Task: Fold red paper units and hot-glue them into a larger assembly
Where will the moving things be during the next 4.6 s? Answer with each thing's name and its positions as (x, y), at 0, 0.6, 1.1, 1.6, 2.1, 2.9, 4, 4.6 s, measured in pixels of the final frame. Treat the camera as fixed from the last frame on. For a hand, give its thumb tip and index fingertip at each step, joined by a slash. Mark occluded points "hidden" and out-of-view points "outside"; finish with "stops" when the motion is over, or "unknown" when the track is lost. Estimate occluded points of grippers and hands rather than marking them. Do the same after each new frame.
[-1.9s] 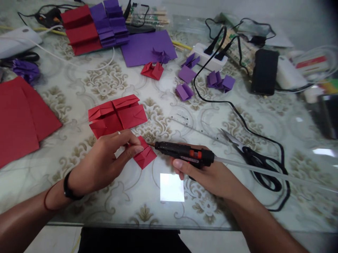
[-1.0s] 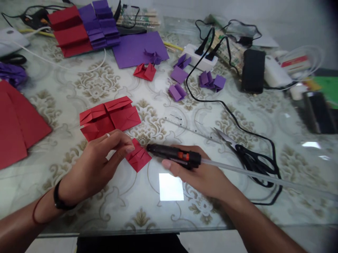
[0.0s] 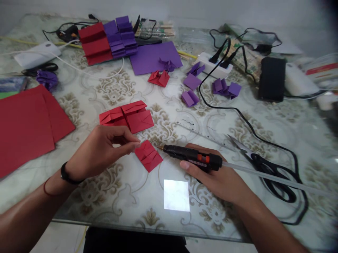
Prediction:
black hot glue gun: (196, 158) (189, 168) (188, 171) (187, 171) (187, 172) (189, 179) (187, 188) (205, 138)
left hand: (139, 144)/(138, 147) (145, 160)/(145, 157) (143, 156)/(144, 164) (142, 156)/(143, 164) (142, 155)/(142, 164) (143, 157)/(142, 164) (141, 156)/(142, 163) (147, 159)/(143, 160)
right hand: (177, 159)/(191, 170) (170, 169)/(182, 177) (170, 171)/(179, 181) (170, 171)/(175, 179) (172, 172)/(179, 182) (177, 178)/(188, 189) (175, 187)/(188, 195) (202, 144)/(205, 139)

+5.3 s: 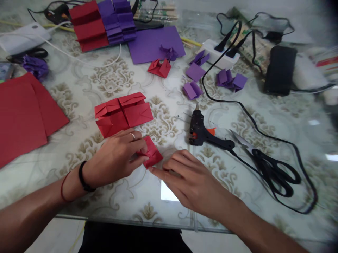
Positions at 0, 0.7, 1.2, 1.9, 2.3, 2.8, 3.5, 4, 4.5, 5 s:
small folded red paper unit: (151, 153) (151, 153) (150, 153) (142, 160) (139, 151) (145, 155) (150, 148) (158, 141) (164, 134) (168, 129)
left hand: (145, 151)/(143, 155) (146, 152)/(142, 156) (145, 151)/(143, 152) (142, 166)/(157, 149) (147, 154)/(151, 135) (153, 154)/(134, 162) (151, 150)/(144, 131) (87, 91)/(82, 132) (119, 115)/(119, 120) (119, 118)/(107, 131)
right hand: (163, 173)/(148, 168) (160, 179)/(146, 170) (157, 182)/(154, 184) (224, 141)/(222, 163) (169, 143)/(163, 148) (155, 158)/(162, 169) (160, 153)/(167, 163) (169, 145)/(174, 154) (176, 135)/(178, 146) (182, 132)/(181, 142)

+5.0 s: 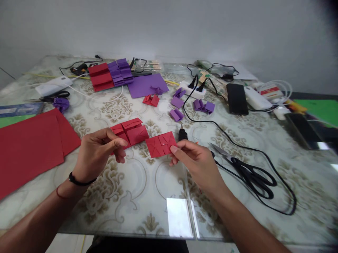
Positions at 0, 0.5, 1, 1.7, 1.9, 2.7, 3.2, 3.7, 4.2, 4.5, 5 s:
small folded red paper unit: (161, 145) (160, 149) (153, 158) (146, 163) (146, 164) (145, 164) (143, 164) (147, 167) (148, 169) (148, 168) (152, 163)
left hand: (128, 137)/(119, 147) (133, 142)/(126, 146) (149, 170)/(150, 154) (151, 164)/(135, 171) (151, 166)/(133, 173) (151, 165)/(135, 172) (151, 165)/(135, 171) (152, 170)/(149, 147) (153, 172)/(153, 150) (153, 171)/(153, 151) (137, 150)/(139, 149)
right hand: (170, 146)/(172, 154) (171, 151)/(172, 159) (161, 159)/(166, 168) (151, 171)/(156, 171) (151, 172)/(154, 170) (153, 166)/(159, 173) (153, 167)/(159, 178) (150, 170)/(160, 180) (148, 168)/(157, 179) (150, 166)/(155, 176) (154, 159)/(159, 171)

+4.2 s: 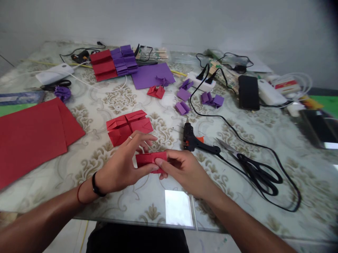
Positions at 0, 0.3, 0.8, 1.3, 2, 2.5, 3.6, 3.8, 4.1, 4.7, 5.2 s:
small folded red paper unit: (152, 161) (152, 161) (156, 156) (159, 154) (170, 145) (158, 158) (152, 155) (150, 154) stops
large folded red paper piece: (129, 126) (129, 126) (129, 126) (129, 126) (129, 126) (129, 126) (139, 145) stops
left hand: (157, 165)/(157, 143) (157, 164)/(158, 143) (142, 142)/(144, 140) (115, 114)/(116, 126) (154, 169)/(144, 165) (157, 160)/(144, 164) (135, 156)/(148, 144) (138, 164)/(148, 145) stops
right hand: (152, 160)/(160, 171) (154, 158)/(159, 168) (159, 152)/(163, 164) (162, 151)/(159, 140) (173, 142)/(176, 137) (162, 152)/(161, 148) (153, 153)/(153, 149) (153, 152)/(152, 149) (155, 154)/(152, 147) (157, 158)/(152, 151) (156, 161)/(150, 152)

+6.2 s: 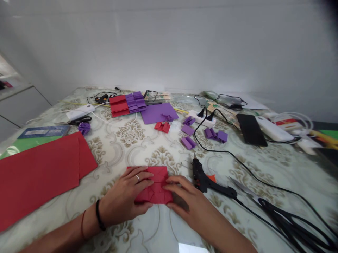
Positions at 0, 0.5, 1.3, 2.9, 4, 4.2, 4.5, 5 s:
small folded red paper unit: (159, 193) (160, 193) (157, 192) (159, 193) (159, 193) (159, 193) (161, 200) (166, 230)
red and purple paper assembly: (128, 104) (128, 104) (127, 102) (124, 118) stops
left hand: (145, 201)/(155, 184) (147, 203)/(155, 184) (135, 110)/(133, 104) (126, 130)/(126, 124) unknown
right hand: (170, 201)/(160, 190) (170, 202)/(160, 189) (170, 206)/(157, 189) (169, 202)/(159, 190) (169, 202)/(159, 189) (169, 203)/(158, 190) (172, 209)/(160, 194) (173, 232)/(159, 202)

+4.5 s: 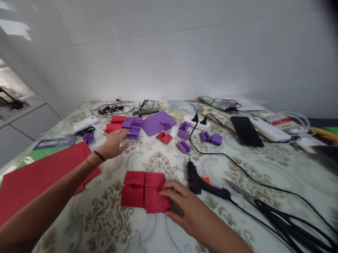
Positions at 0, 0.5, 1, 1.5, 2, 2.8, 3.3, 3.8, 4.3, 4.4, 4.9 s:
small folded red paper unit: (157, 202) (161, 230) (162, 230) (162, 230) (162, 230) (162, 227) (164, 232) (161, 206) (158, 205) (159, 205) (161, 201)
large folded red paper piece: (144, 188) (146, 191) (147, 192) (154, 190) (151, 192) (150, 192) (150, 192) (148, 201) (146, 197) (147, 197) (149, 196)
left hand: (131, 144)/(133, 136) (149, 188)/(156, 174) (150, 174)/(148, 179) (152, 213)/(158, 170) (146, 211)/(156, 178) (150, 201)/(156, 186) (149, 202)/(157, 184) (147, 204)/(156, 196) (156, 217)/(160, 200) (156, 215)/(161, 202) (155, 213)/(158, 203)
right hand: (168, 211)/(156, 196) (168, 232)/(155, 204) (171, 210)/(161, 209) (178, 198)/(176, 202) (170, 200)/(163, 194) (174, 240)/(160, 222) (171, 233)/(165, 228) (164, 200)/(159, 199) (164, 196)/(158, 192) (164, 196)/(157, 191) (178, 181)/(174, 184)

